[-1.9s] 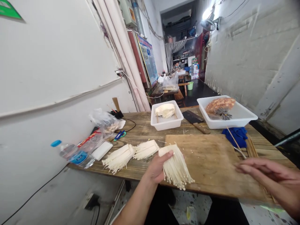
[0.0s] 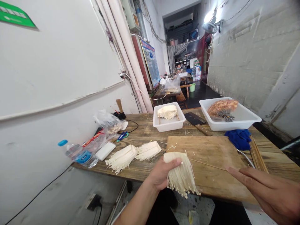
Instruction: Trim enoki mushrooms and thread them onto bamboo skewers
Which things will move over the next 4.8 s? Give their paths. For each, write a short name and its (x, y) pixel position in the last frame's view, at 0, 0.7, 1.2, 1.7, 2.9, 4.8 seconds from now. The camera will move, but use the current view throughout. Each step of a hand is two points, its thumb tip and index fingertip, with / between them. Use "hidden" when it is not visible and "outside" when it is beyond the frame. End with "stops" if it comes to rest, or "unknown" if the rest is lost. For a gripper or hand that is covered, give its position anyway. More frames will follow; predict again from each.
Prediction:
enoki mushroom bunch: (181, 171) (181, 172) (182, 174) (184, 175) (195, 178) (201, 179)
bamboo skewer: (211, 165) (212, 166) (213, 167) (213, 168) (218, 174) (225, 175)
left hand: (183, 161)/(185, 158) (185, 162)/(186, 158) (187, 165)/(188, 156) (191, 168)/(191, 156) (201, 176)/(201, 177) (203, 180)/(208, 169)

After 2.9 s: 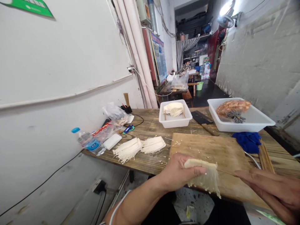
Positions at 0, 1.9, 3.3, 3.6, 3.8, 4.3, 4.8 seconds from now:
enoki mushroom bunch: (203, 174) (210, 175) hidden hidden (206, 163) (216, 164) (214, 164)
bamboo skewer: (226, 173) (233, 175) hidden hidden (224, 184) (226, 188) (226, 187)
left hand: (211, 172)/(209, 173) (214, 175)/(217, 166) unknown
right hand: (255, 189)/(236, 172) (249, 184)/(233, 179) unknown

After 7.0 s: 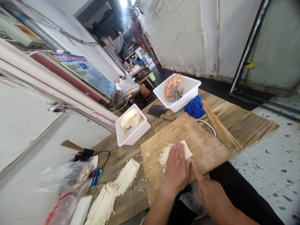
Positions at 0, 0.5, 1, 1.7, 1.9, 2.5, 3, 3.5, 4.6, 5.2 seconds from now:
enoki mushroom bunch: (178, 153) (178, 154) (178, 153) (178, 154) (178, 154) (177, 153) (161, 159) (138, 164) (158, 166) (159, 165)
bamboo skewer: hidden (196, 169) (197, 171) (196, 171) (198, 173) (196, 171) (178, 176) (148, 192) (164, 183) hidden
left hand: (189, 159)/(184, 144) (191, 159)/(182, 143) (194, 160)/(181, 143) (194, 159)/(181, 143) (194, 158)/(181, 143) (193, 158)/(181, 143) (159, 162)/(151, 145) (117, 178)/(125, 162) (148, 175)/(151, 176) (149, 173)/(149, 174)
right hand: (203, 183)/(195, 161) (205, 181)/(201, 181) (204, 181)/(201, 186) (201, 180)/(202, 185) (206, 190)/(210, 200) (201, 182)/(201, 190) (188, 189)/(187, 194) (161, 207)/(154, 200) (168, 185)/(164, 179) (176, 184)/(166, 179)

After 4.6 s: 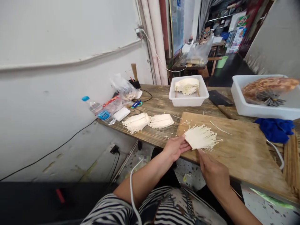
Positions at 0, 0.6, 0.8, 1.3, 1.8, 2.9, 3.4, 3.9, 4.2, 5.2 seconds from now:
enoki mushroom bunch: (201, 137) (200, 137) (202, 138) (203, 139) (203, 139) (204, 139) (214, 136) (204, 133) (202, 137) (213, 140)
bamboo skewer: (197, 151) hidden hidden hidden hidden (199, 153) (213, 150) (215, 138) (217, 143) (222, 164)
left hand: (185, 136)/(188, 138) (185, 135)/(186, 136) (184, 135)/(186, 136) (184, 135)/(185, 136) (185, 136)/(187, 137) (188, 135)/(189, 136) (181, 129)/(186, 131) (193, 124)/(192, 109) (197, 121)/(200, 116) (223, 150)/(220, 135)
right hand: (200, 155)/(199, 150) (206, 161)/(199, 150) (208, 162)/(201, 152) (208, 162)/(201, 152) (210, 162)/(202, 152) (203, 157)/(200, 155) (217, 153)/(211, 147) (214, 142)/(204, 142) (214, 144)/(204, 144) (218, 171)/(207, 172)

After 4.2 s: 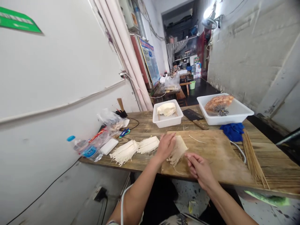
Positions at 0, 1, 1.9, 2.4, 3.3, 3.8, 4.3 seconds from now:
enoki mushroom bunch: (178, 150) (186, 153) (182, 145) (188, 126) (171, 111) (167, 107) (167, 107)
bamboo skewer: (187, 152) (202, 170) (192, 151) (190, 130) (174, 113) (171, 109) (169, 112)
left hand: (175, 138)/(177, 133) (201, 158)/(197, 145) (172, 150)/(170, 140) (172, 170)/(169, 163) (173, 146)/(173, 150) (175, 147)/(176, 150) (175, 153)/(174, 154)
right hand: (187, 154)/(184, 156) (201, 179)/(195, 183) (196, 163)/(194, 167) (203, 145)/(203, 143) unknown

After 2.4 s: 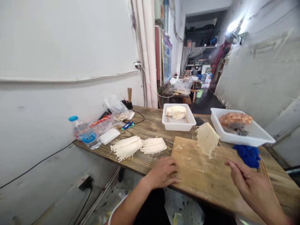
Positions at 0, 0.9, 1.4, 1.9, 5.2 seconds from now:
enoki mushroom bunch: (207, 138) (183, 115) (177, 109) stops
bamboo skewer: (222, 147) (190, 119) (184, 114) (184, 116) hidden
left hand: (181, 183)/(178, 173) (182, 155)/(181, 158) (183, 155)/(183, 159) (183, 163)/(181, 163) (160, 139)/(158, 137)

